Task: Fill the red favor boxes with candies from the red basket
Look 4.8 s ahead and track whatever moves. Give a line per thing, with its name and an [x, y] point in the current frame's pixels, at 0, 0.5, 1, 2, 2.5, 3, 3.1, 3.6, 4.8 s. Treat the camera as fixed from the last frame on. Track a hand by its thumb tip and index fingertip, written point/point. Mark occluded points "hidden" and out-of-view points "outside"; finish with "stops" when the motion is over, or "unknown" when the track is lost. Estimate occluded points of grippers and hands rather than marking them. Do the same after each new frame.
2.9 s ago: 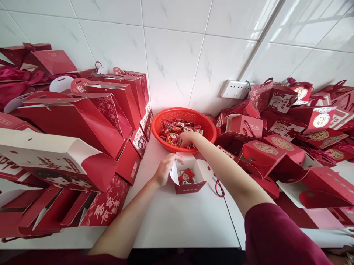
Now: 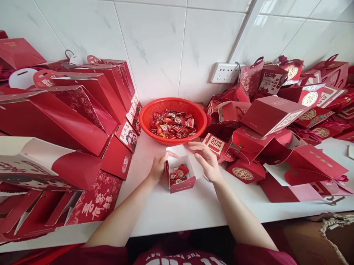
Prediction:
red favor box with gold round emblem: [180, 172] [179, 172] [179, 174] [174, 171] [175, 168] [178, 166] [178, 165] [179, 164] [185, 165]
left hand: [168, 153]/[179, 159] [164, 150]/[176, 156] [165, 150]/[177, 159] [160, 148]/[171, 156] [162, 150]/[171, 152] [172, 155]/[167, 139] [168, 153]/[168, 140] [165, 151]/[176, 152] [188, 180]/[190, 159]
right hand: [197, 157]/[191, 150] [174, 136]/[175, 135] [174, 133]/[173, 129] [176, 139]/[166, 127] [195, 159]/[180, 141] [198, 166]/[190, 147] [195, 181]/[186, 159] [191, 160]/[192, 163] [198, 164]/[190, 158]

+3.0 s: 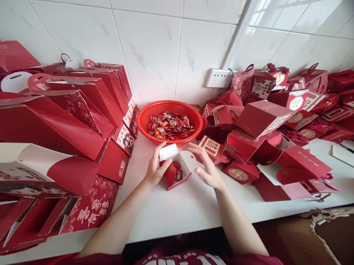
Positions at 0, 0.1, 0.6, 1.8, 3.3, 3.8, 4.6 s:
left hand: [170, 158]/[165, 143] [167, 157]/[166, 144] [163, 155]/[174, 156] [186, 183]/[188, 162] [177, 171]/[179, 169] [177, 165]/[176, 156] [178, 180]/[182, 163]
right hand: [196, 170]/[188, 151] [193, 184]/[184, 162] [189, 163]/[190, 166] [196, 168]/[188, 161] [190, 169]/[184, 154] [187, 170]/[184, 160] [186, 170]/[180, 167]

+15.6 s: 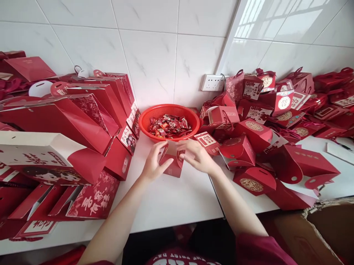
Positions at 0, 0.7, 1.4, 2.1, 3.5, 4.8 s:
pinkish-red favor box with white rounded flaps: [173, 159] [175, 163] [175, 170] [174, 165] [174, 171] [175, 166]
left hand: [169, 157]/[166, 143] [157, 157]/[160, 152] [162, 164]/[156, 171] [168, 158]/[169, 169] [178, 178]/[177, 154] [174, 176]/[172, 150]
right hand: [181, 157]/[177, 153] [186, 158]/[196, 164] [185, 154]/[182, 157] [189, 153]/[189, 164] unknown

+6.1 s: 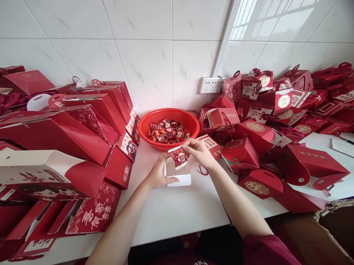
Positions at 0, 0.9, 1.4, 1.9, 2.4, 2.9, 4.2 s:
pinkish-red favor box with white rounded flaps: [178, 171] [178, 170] [178, 170] [178, 169] [178, 169] [176, 167] [172, 166]
red and white candy packet: [179, 157] [177, 166] [177, 166] [177, 166] [177, 166] hidden hidden
small red wrapped candy: hidden hidden hidden hidden [166, 126] [175, 164] [175, 164]
left hand: [179, 180]/[174, 154] [178, 181]/[176, 157] [179, 181]/[176, 157] [178, 180]/[176, 158] [178, 180]/[175, 155] [178, 181]/[175, 156] [170, 132]/[166, 130]

